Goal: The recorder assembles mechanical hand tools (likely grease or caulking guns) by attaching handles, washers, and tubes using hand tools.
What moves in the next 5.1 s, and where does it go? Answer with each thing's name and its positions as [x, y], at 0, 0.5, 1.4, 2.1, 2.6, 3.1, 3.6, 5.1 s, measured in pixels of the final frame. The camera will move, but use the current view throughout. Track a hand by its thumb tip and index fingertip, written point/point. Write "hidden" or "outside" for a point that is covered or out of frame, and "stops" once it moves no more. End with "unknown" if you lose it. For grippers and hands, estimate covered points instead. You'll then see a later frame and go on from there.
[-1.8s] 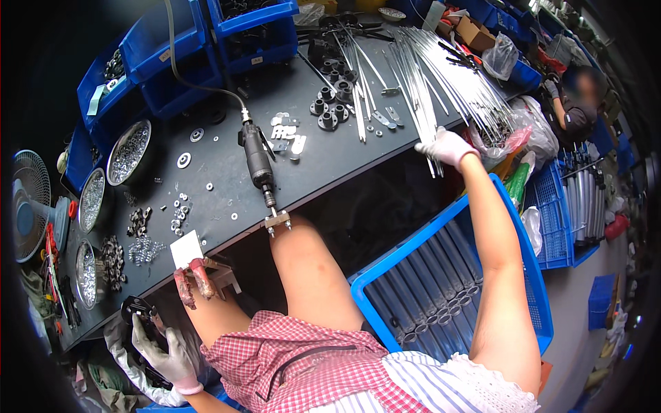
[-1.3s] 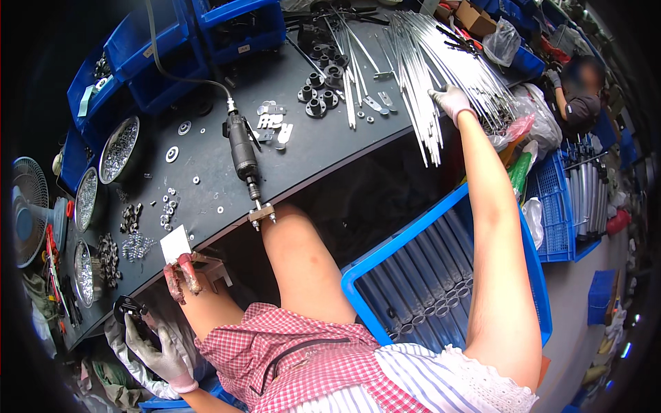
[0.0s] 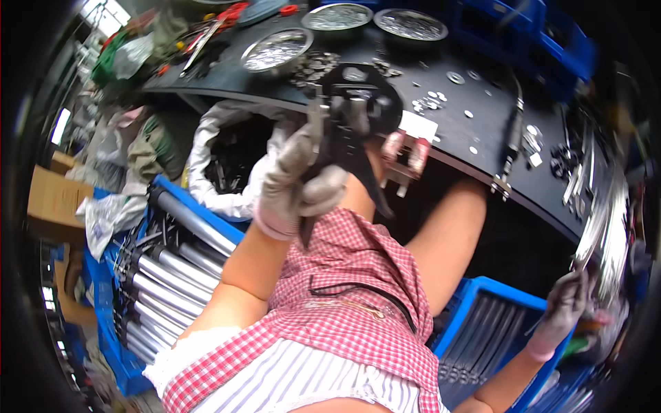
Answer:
black caulking gun handle frame: [349, 129] [282, 174] [328, 198] [356, 211] [347, 208] [345, 215] [342, 214] [359, 225]
long steel rod: [589, 243] [479, 210] [493, 240] [485, 260] [469, 258] [449, 257] [451, 249] [285, 177]
left hand: [283, 146]/[332, 115] [254, 178]/[316, 142] [272, 199]/[320, 181] [318, 204]/[365, 214] [321, 194]/[361, 210] [320, 199]/[357, 217] [326, 198]/[358, 226] [330, 209]/[378, 212]
right hand: [577, 277]/[572, 259] [511, 248]/[507, 227] [535, 254]/[533, 234] [525, 273]/[518, 254] [502, 275]/[493, 252] [486, 280]/[468, 255] [478, 269]/[471, 247] [407, 246]/[426, 236]

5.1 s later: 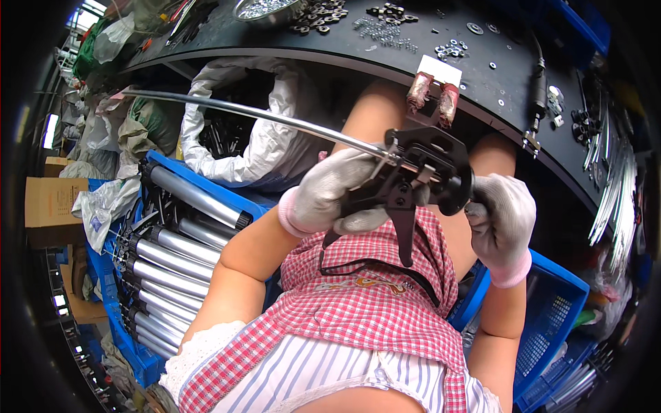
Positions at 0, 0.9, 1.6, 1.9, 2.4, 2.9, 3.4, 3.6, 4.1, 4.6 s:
black caulking gun handle frame: [413, 178] [630, 310] [431, 124] [428, 120] [329, 157] [402, 142] [428, 118] stops
long steel rod: [299, 125] [536, 214] [441, 109] [430, 105] [328, 131] [399, 133] [434, 98] stops
left hand: [368, 158]/[416, 164] [620, 311]/[631, 305] [417, 116]/[435, 134] [411, 122]/[433, 137] [268, 133]/[270, 129] [336, 143]/[344, 133] [344, 91]/[355, 89] outside [389, 9]/outside outside/[380, 0]

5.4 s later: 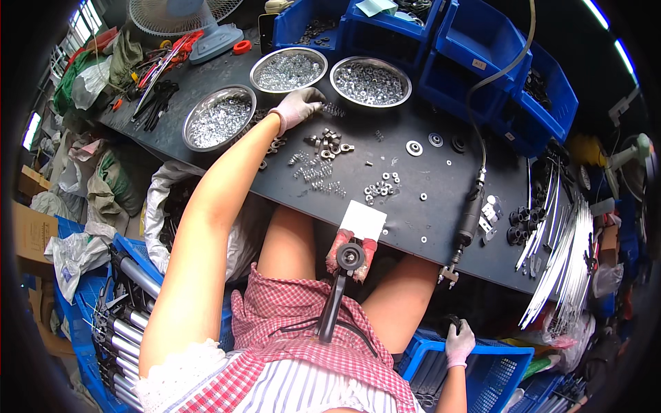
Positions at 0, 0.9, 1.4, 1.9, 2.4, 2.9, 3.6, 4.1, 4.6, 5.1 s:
black ribbed barrel cap: [452, 322] [454, 320] [454, 319] [455, 320] [456, 319] [468, 316] [372, 326] [398, 315] [437, 213] [462, 146]
small metal washer: hidden hidden hidden hidden hidden [355, 201] [348, 256] [349, 256] [350, 255] [351, 262]
left hand: [319, 107]/[323, 102] [321, 117]/[322, 102] [324, 118]/[328, 102] [325, 102]/[327, 81] [321, 105]/[323, 85] [353, 204]/[359, 199] [349, 266]/[349, 251] [350, 263]/[351, 259] [357, 278]/[348, 233] [357, 277]/[347, 231]
right hand: [454, 325]/[457, 326] [453, 324]/[458, 322] [455, 323]/[459, 323] [456, 323]/[460, 322] [458, 322]/[460, 322] [468, 321]/[469, 318] [362, 316]/[356, 307] [383, 303]/[381, 281] [434, 192]/[436, 182] [462, 146]/[465, 138]

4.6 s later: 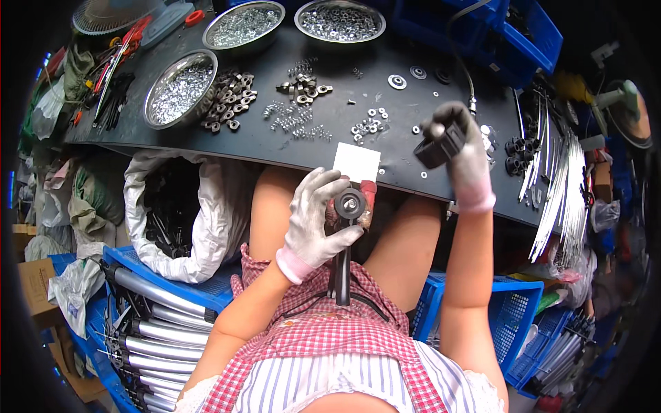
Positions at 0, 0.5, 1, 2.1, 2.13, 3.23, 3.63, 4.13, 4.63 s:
black caulking gun handle frame: [347, 222] [354, 231] [360, 234] [347, 252] [346, 253] [291, 258] [292, 271] stops
long steel rod: [350, 204] [355, 213] [363, 197] [354, 202] [351, 203] [329, 210] [328, 220] stops
black ribbed barrel cap: [440, 147] [450, 80] [403, 214] [351, 202] [349, 203] [339, 208] [338, 215] stops
black plastic disc: [443, 75] [447, 85] [358, 200] hidden hidden hidden hidden hidden hidden
left hand: [362, 229]/[344, 180] [361, 227]/[343, 178] [369, 234]/[336, 166] [366, 238]/[342, 168] [366, 235]/[345, 171] [348, 238]/[340, 181] [352, 245]/[338, 191] stops
right hand: [433, 124]/[434, 114] [450, 80]/[452, 72] [369, 206]/[366, 198] [364, 187]/[366, 178] [361, 188]/[365, 180] [327, 277]/[327, 271] [465, 227]/[450, 231] [462, 191]/[449, 200] [473, 186]/[457, 192]

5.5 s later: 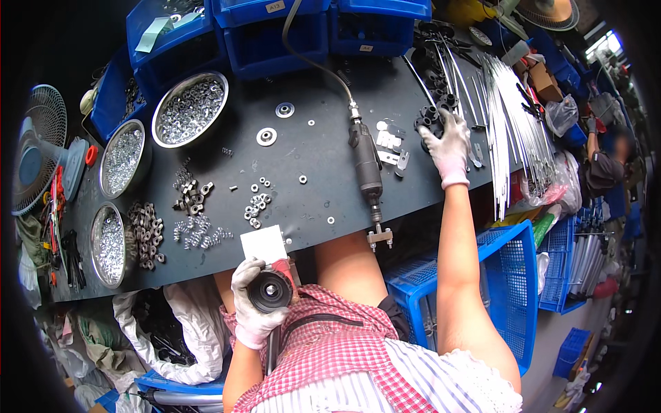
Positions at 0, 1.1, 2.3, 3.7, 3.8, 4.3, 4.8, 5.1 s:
black caulking gun handle frame: hidden [279, 313] [276, 293] [279, 332] [278, 333] [277, 324] [298, 324] [303, 317]
long steel rod: hidden [278, 291] [269, 292] [274, 286] [267, 290] [265, 282] [280, 270] hidden
black ribbed barrel cap: hidden [277, 293] [270, 289] [273, 289] [266, 291] [264, 283] [282, 271] [282, 262]
black flanged nut with holes: hidden hidden outside [373, 81] [359, 79] [339, 114] [297, 196] [276, 270]
right hand: [423, 130]/[443, 110] [346, 0]/outside outside [366, 90]/[374, 77] [354, 91]/[362, 78] [347, 94]/[345, 74] [299, 203]/[290, 175] [277, 267]/[263, 255]

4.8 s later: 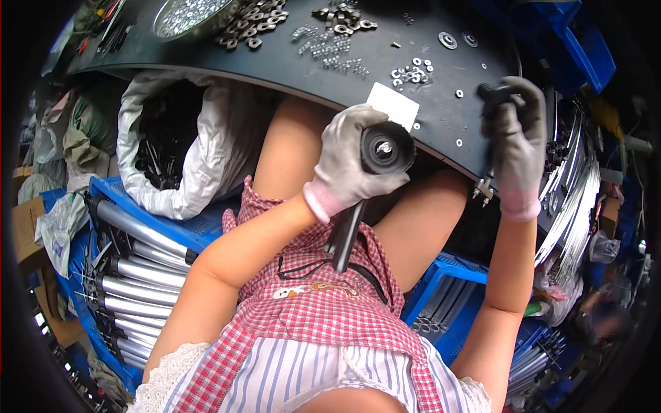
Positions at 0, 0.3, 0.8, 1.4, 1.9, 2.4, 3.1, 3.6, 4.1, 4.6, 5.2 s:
black caulking gun handle frame: [353, 215] [364, 211] [375, 198] [364, 205] [359, 211] [359, 219] [362, 217] [363, 219] [364, 216] [362, 217] [352, 219]
black ribbed barrel cap: [386, 149] [398, 140] [404, 133] [391, 141] [391, 147] [391, 149] [396, 156] [398, 155] [397, 151] stops
black flanged nut with holes: [496, 98] [398, 141] [401, 137] [389, 144] [390, 148] [390, 149] [396, 155] [396, 155] [395, 152] stops
pneumatic driver with two-pin bit: [512, 128] [512, 128] [512, 128] [512, 128] [519, 126] [546, 166] [498, 247] [501, 162] [501, 129] [504, 119] [493, 122]
left hand: [395, 178]/[379, 117] [406, 169]/[388, 113] [417, 166]/[391, 105] [408, 173]/[386, 114] [407, 185]/[381, 116] [400, 183]/[383, 117] [410, 195]/[391, 119] [410, 188]/[389, 119] [412, 187]/[388, 118] [406, 185]/[390, 120] [403, 179]/[384, 123]
right hand: [503, 104]/[498, 80] [403, 137]/[400, 116] [435, 142]/[412, 122] [422, 173]/[400, 156] [508, 113]/[516, 117] [583, 171]/[561, 121] [534, 291]/[547, 212] [545, 154]/[517, 77] [496, 100]/[497, 36] [498, 106]/[488, 45] [469, 99]/[458, 57]

